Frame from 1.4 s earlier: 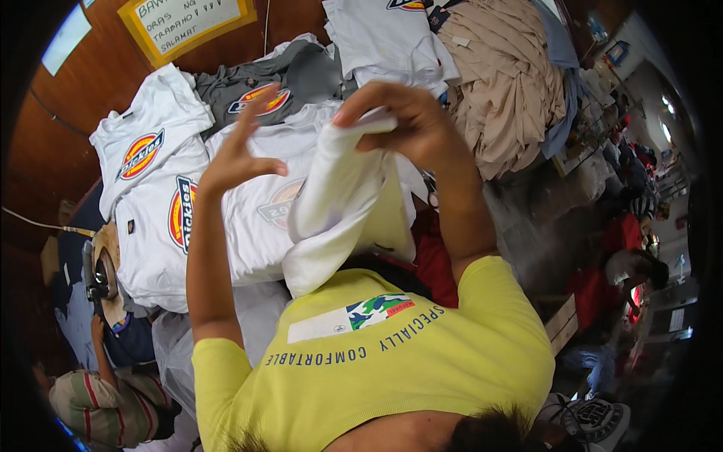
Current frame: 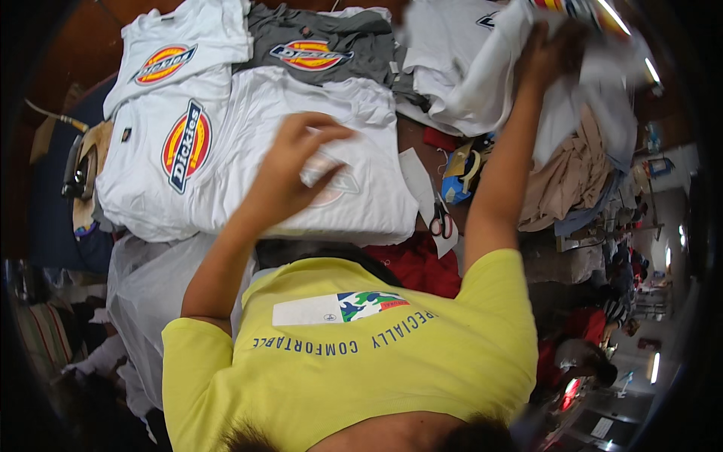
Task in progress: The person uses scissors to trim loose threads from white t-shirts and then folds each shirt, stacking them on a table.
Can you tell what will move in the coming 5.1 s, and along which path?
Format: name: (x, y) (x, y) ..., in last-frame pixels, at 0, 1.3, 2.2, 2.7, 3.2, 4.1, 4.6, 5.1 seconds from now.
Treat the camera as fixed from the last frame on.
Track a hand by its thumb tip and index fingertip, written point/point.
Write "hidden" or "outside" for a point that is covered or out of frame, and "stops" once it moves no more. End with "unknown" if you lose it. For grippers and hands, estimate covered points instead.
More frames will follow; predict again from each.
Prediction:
white Dickies sleeveless shirt: (525, 62) (451, 111) stops
white Dickies sleeveless shirt: (319, 158) (290, 225) (292, 166) (303, 170) (304, 167) (311, 143) (306, 136) (303, 141)
left hand: (336, 168)/(348, 135) (136, 214)/(135, 211) (189, 209)/(178, 202) (180, 220)/(184, 223) (164, 203)/(168, 203) (251, 169)/(252, 163) (257, 170)/(259, 170) (310, 193)/(308, 201)
right hand: (535, 23)/(563, 21) (474, 210)/(476, 205) (414, 210)/(418, 203) (407, 231)/(413, 228) (420, 220)/(413, 221) (407, 198)/(412, 193) (432, 222)/(441, 211) (441, 221)/(453, 207)

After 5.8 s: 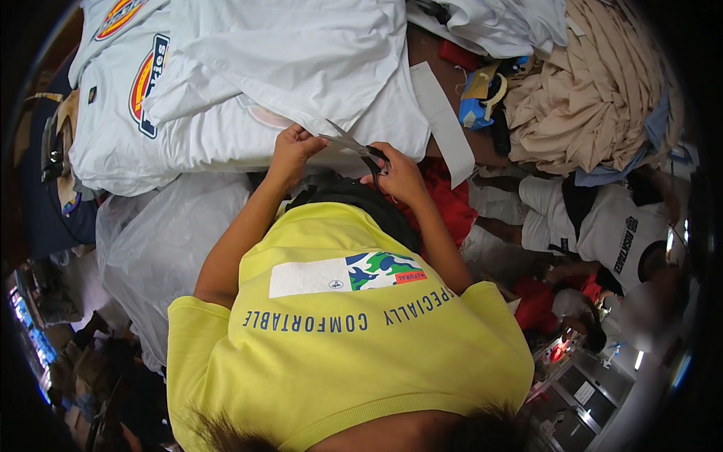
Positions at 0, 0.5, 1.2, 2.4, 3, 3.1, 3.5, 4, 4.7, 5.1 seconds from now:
black and red scissors: (361, 151) (359, 152) (356, 147) (344, 138) (345, 138) (343, 135) (346, 140) (347, 136) (484, 143) (462, 138)
left hand: (322, 140)/(320, 129) (322, 135)/(318, 130) (320, 132)/(317, 122) (315, 131)/(312, 119) (319, 130)/(316, 118) (319, 131)/(317, 119) (322, 134)/(320, 122) (324, 128)/(320, 115) (219, 121)/(212, 99) (194, 157)/(190, 145)
right hand: (363, 182)/(372, 149) (364, 176)/(370, 152) (357, 175)/(368, 148) (345, 175)/(357, 136) (345, 174)/(361, 137) (342, 171)/(357, 134) (346, 169)/(360, 144) (341, 172)/(363, 136) (466, 141)/(479, 125) (451, 140)/(464, 128)

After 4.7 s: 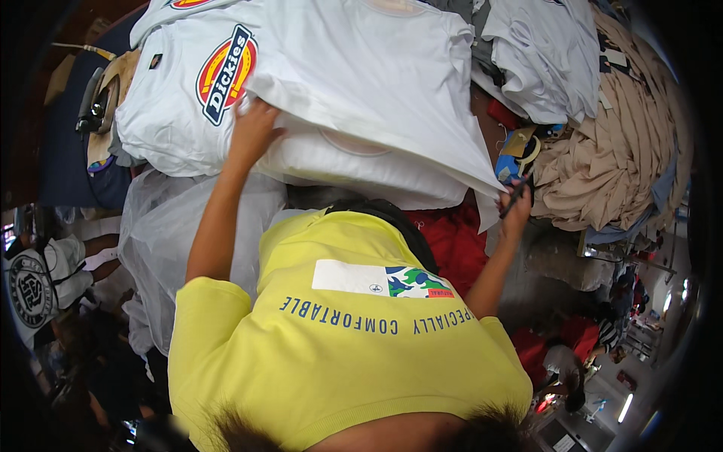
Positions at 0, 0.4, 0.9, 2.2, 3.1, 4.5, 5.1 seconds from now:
white Dickies sleeveless shirt: (373, 85) (361, 95) (353, 107) (354, 75) (375, 80) (375, 80) (401, 87)
black and red scissors: (515, 195) (494, 187) (490, 199) (424, 134) (428, 111) (492, 187) (501, 207)
left hand: (283, 128)/(281, 106) (248, 156)/(247, 143) (248, 165)/(248, 153) (266, 134)/(259, 120) (338, 166)/(332, 133) (292, 126)/(293, 112) (290, 141)/(286, 140)
right hand: (498, 191)/(511, 178) (483, 188)/(495, 179) (481, 196)/(493, 191) (424, 151)/(437, 137) (421, 131)/(437, 120) (492, 195)/(499, 185) (472, 155)/(475, 150)

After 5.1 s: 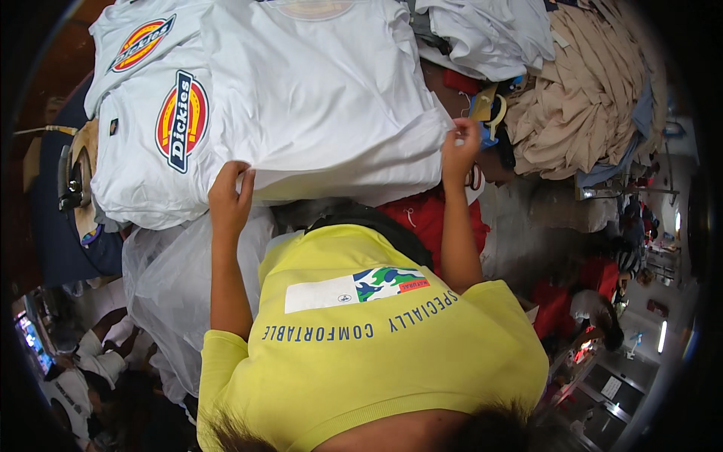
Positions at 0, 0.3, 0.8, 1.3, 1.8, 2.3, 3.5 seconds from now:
white Dickies sleeveless shirt: (333, 90) (307, 111) (355, 54) (318, 139) (283, 178) (280, 152) (289, 90)
left hand: (252, 169)/(249, 169) (280, 232)/(278, 227) (342, 124)/(333, 102) (222, 98)/(215, 83) (202, 188)/(223, 136) (52, 96)/(91, 42) (182, 183)/(174, 186)
right hand: (438, 132)/(438, 126) (306, 132)/(299, 120) (387, 31)/(384, 9) (415, 212)/(396, 195) (404, 150)/(386, 123) (526, 20)/(519, 6) (435, 165)/(440, 149)

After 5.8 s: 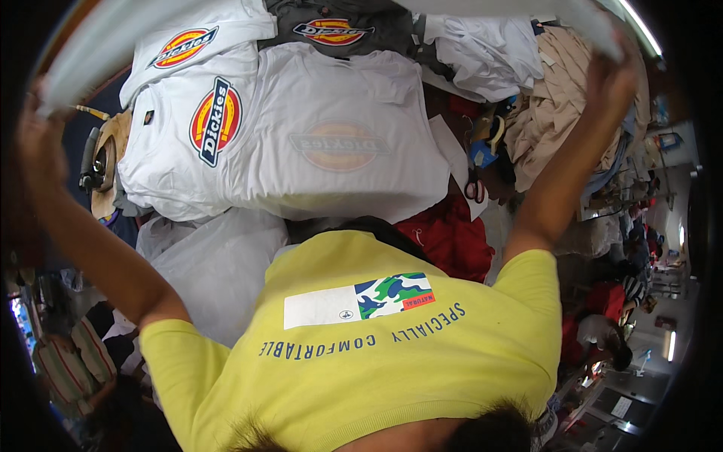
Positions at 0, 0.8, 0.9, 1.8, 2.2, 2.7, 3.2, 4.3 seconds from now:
white Dickies sleeveless shirt: (328, 6) (339, 142) (338, 145) (335, 153) (329, 146) (328, 129) (332, 116) (341, 166)
left hand: (57, 101)/(50, 84) (217, 224)/(215, 223) (221, 228)/(216, 223) (232, 233)/(221, 222) (228, 238)/(218, 221) (225, 182)/(220, 172) (219, 140)/(206, 120) (243, 206)/(230, 206)
right hand: (625, 54)/(619, 39) (444, 212)/(452, 203) (442, 211)/(450, 203) (450, 216)/(455, 209) (453, 216)/(458, 206) (450, 161)/(451, 154) (439, 124)/(440, 126) (439, 210)/(444, 206)

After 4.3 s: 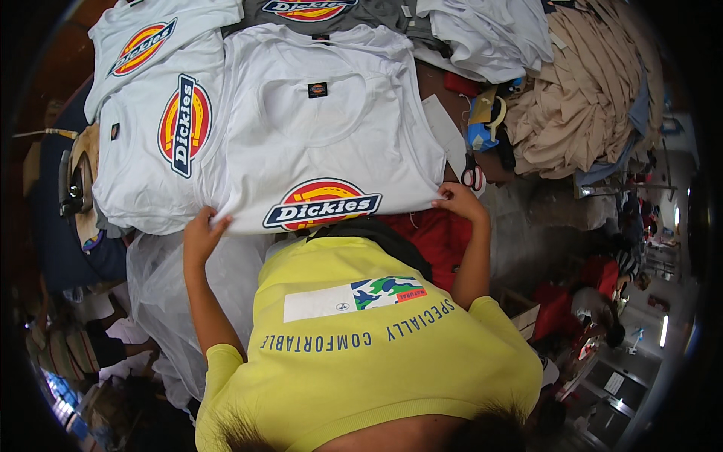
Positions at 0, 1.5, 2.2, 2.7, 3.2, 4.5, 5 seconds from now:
white Dickies sleeveless shirt: (325, 158) (389, 216) (337, 214) (318, 148) (320, 149) (325, 153) (324, 166)
left hand: (225, 213)/(211, 213) (242, 201)/(276, 213) (130, 250)/(148, 215) (214, 81)/(236, 88) (224, 92)/(235, 98) (255, 216)/(249, 209) (211, 238)/(204, 241)
right hand: (433, 198)/(438, 192) (513, 224)/(497, 202) (543, 257)/(524, 226) (401, 77)/(393, 82) (405, 76)/(391, 80) (416, 207)/(417, 201) (428, 208)/(426, 204)

